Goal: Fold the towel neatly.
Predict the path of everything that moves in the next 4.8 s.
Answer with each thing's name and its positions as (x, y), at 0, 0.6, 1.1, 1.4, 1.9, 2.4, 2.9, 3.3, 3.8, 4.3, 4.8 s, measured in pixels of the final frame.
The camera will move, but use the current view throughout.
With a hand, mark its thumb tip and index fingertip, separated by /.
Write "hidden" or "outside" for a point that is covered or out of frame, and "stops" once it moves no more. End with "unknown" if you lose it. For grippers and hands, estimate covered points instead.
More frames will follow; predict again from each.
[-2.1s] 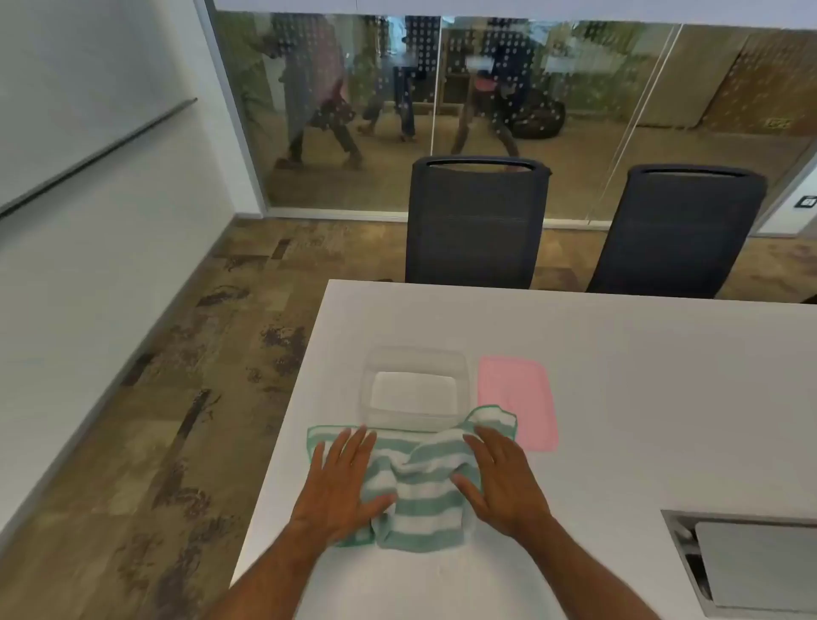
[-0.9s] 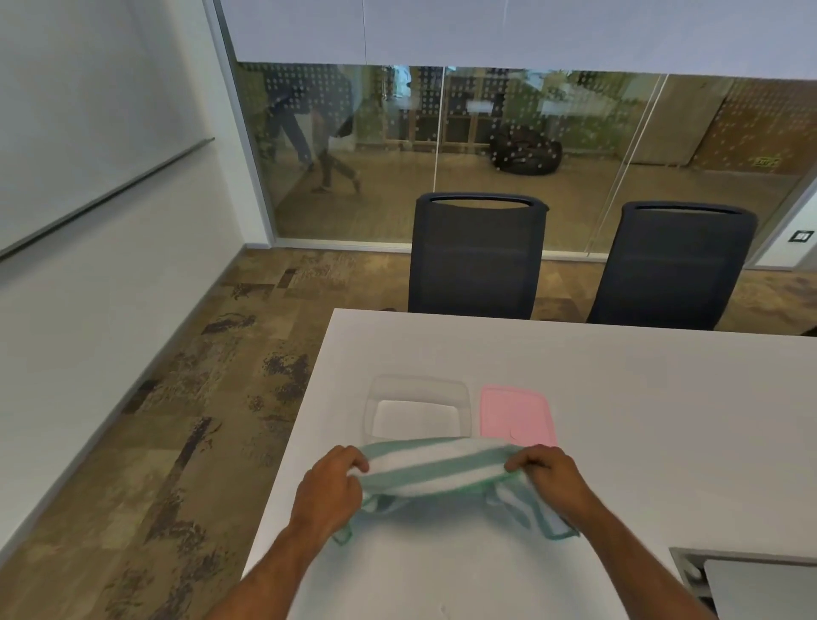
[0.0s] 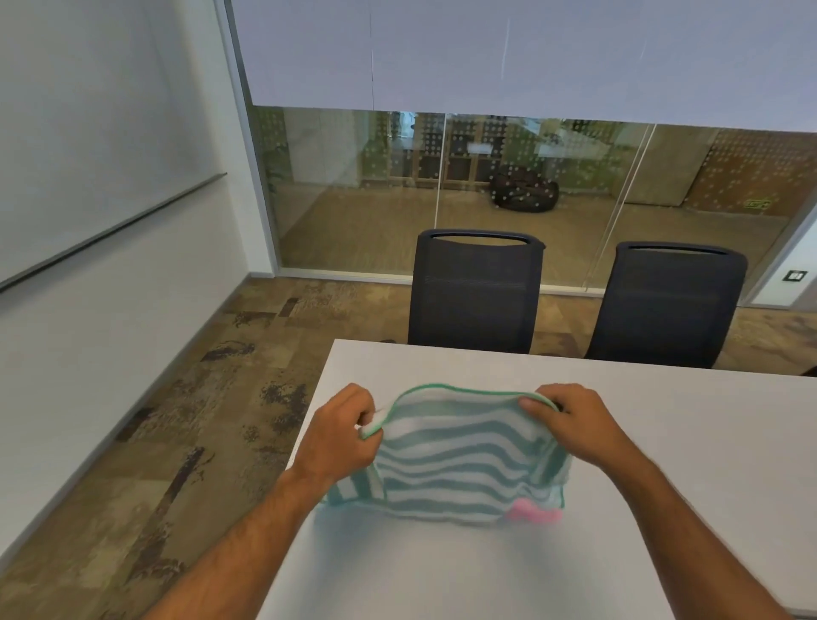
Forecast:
green and white striped towel: (449, 454) (467, 448) (445, 399) (433, 369) (429, 380) (455, 378) (469, 390) (460, 387) (462, 395) (466, 397) (456, 418)
left hand: (377, 427)/(369, 426) (437, 401)/(437, 369) (412, 314)/(440, 277) (416, 278)/(436, 243) (414, 282)/(421, 249) (409, 261)/(383, 278) (403, 305)/(375, 305) (398, 308)/(370, 300) (371, 326)/(381, 332) (390, 333)/(401, 325) (400, 366)/(404, 335)
right hand: (522, 397)/(539, 425) (509, 353)/(503, 366) (528, 393)/(509, 392) (482, 408)/(466, 396) (441, 426)/(446, 426) (547, 328)/(542, 321) (569, 303)/(566, 309) (563, 313)/(566, 320) (544, 338)/(532, 321) (545, 339)/(532, 334) (531, 359)/(520, 357)

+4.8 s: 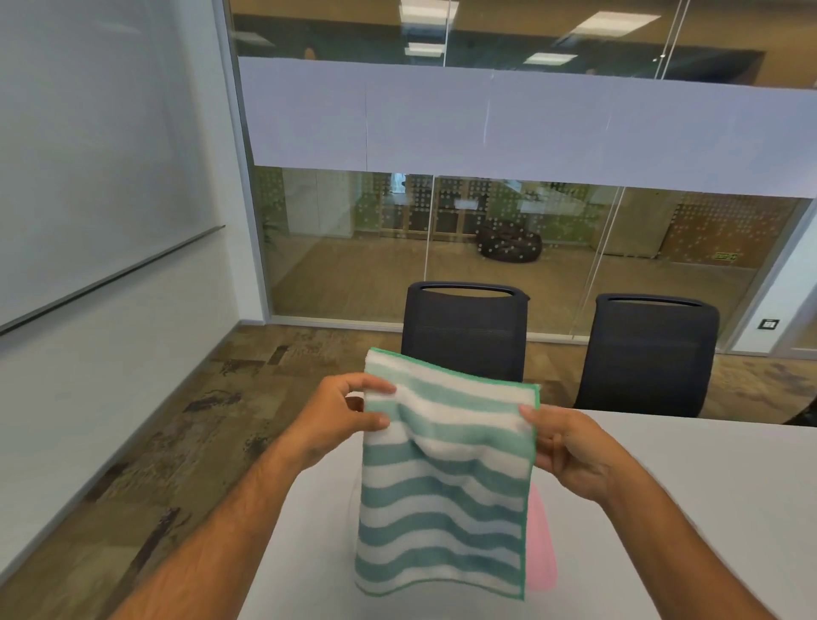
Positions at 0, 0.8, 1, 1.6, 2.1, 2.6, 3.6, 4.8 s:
green and white striped towel: (446, 473) (437, 503) (442, 505) (450, 485) (455, 472) (449, 456) (441, 491) (431, 496)
left hand: (390, 420)/(394, 389) (383, 432)/(383, 405) (379, 443)/(384, 427) (372, 416)/(378, 410) (384, 429)/(385, 410) (384, 406)/(382, 402) (439, 467)/(436, 368) (403, 457)/(382, 446)
right hand: (516, 412)/(506, 411) (511, 443)/(501, 440) (530, 420)/(513, 423) (517, 434)/(526, 425) (520, 436)/(514, 417) (518, 434)/(523, 431) (444, 431)/(450, 403) (475, 456)/(485, 451)

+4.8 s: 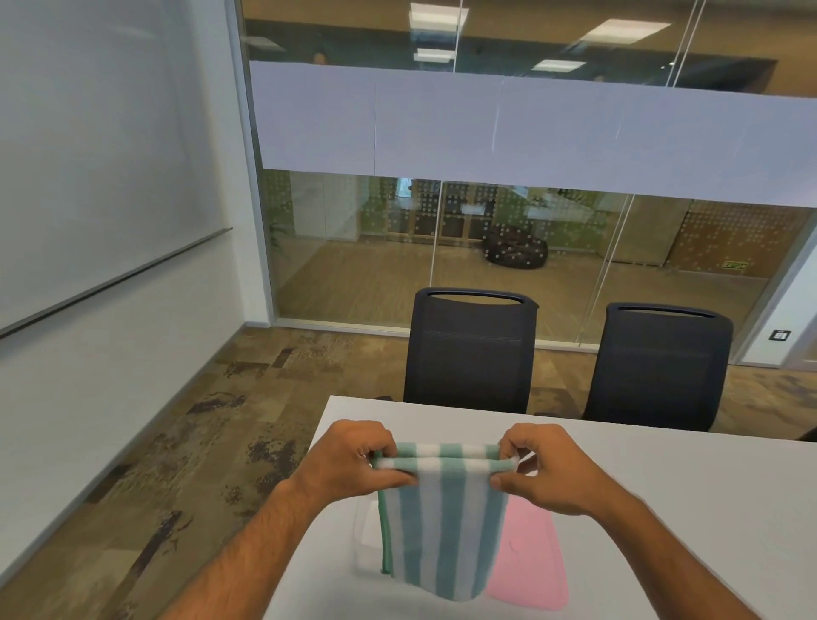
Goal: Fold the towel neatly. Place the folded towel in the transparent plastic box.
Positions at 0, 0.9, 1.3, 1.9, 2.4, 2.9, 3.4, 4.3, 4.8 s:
green and white striped towel: (443, 515) (435, 483) (438, 503) (442, 498) (449, 493) (447, 479) (432, 483) (412, 524) (416, 526)
left hand: (414, 473)/(392, 460) (403, 382)/(376, 363) (382, 391)/(410, 414) (417, 463)/(418, 443) (390, 460)/(413, 467) (412, 469)/(413, 456) (401, 491)/(410, 451) (383, 507)/(393, 495) (399, 509)/(399, 490)
right hand: (488, 474)/(498, 468) (463, 499)/(448, 471) (463, 509)/(444, 471) (487, 478)/(473, 463) (509, 463)/(500, 474) (493, 469)/(481, 458) (472, 497)/(461, 461) (439, 526)/(432, 499) (446, 515)/(437, 493)

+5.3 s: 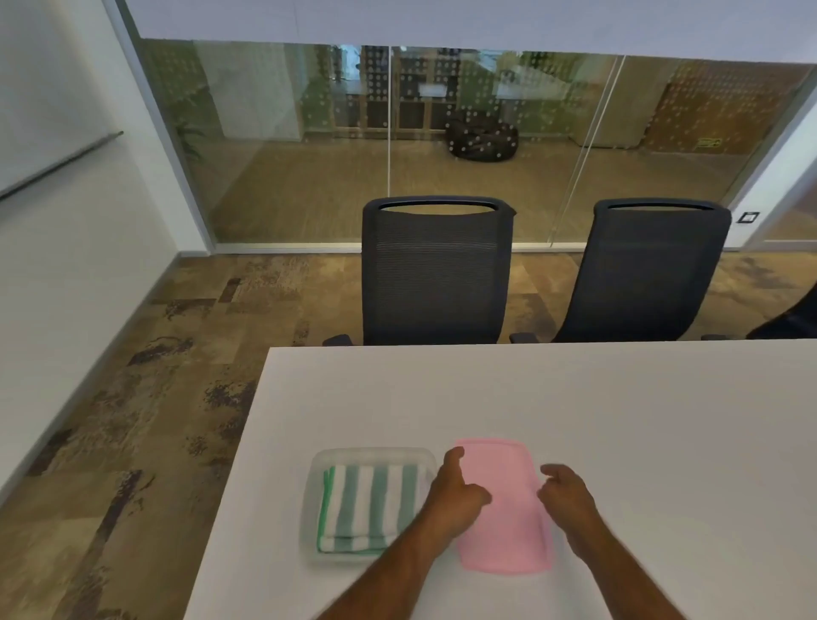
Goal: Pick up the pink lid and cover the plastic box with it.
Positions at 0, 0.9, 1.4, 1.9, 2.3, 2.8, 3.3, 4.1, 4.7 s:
pink plastic lid: (502, 505) (512, 472) (463, 406) (409, 442) (389, 477) (384, 498) (386, 497) (388, 501) (387, 505)
left hand: (487, 496)/(461, 449) (532, 484)/(474, 464) (381, 374)/(414, 393) (334, 456)/(334, 431) (311, 465)/(316, 478) (310, 487)/(309, 513) (315, 485)/(307, 464) (313, 484)/(311, 475) (318, 446)/(314, 464)
right hand: (547, 497)/(541, 475) (554, 487)/(557, 470) (513, 438)/(501, 427) (445, 455)/(483, 430) (434, 486)/(439, 475) (432, 501)/(436, 490) (429, 498)/(430, 503) (431, 497)/(442, 511) (430, 497)/(444, 507)

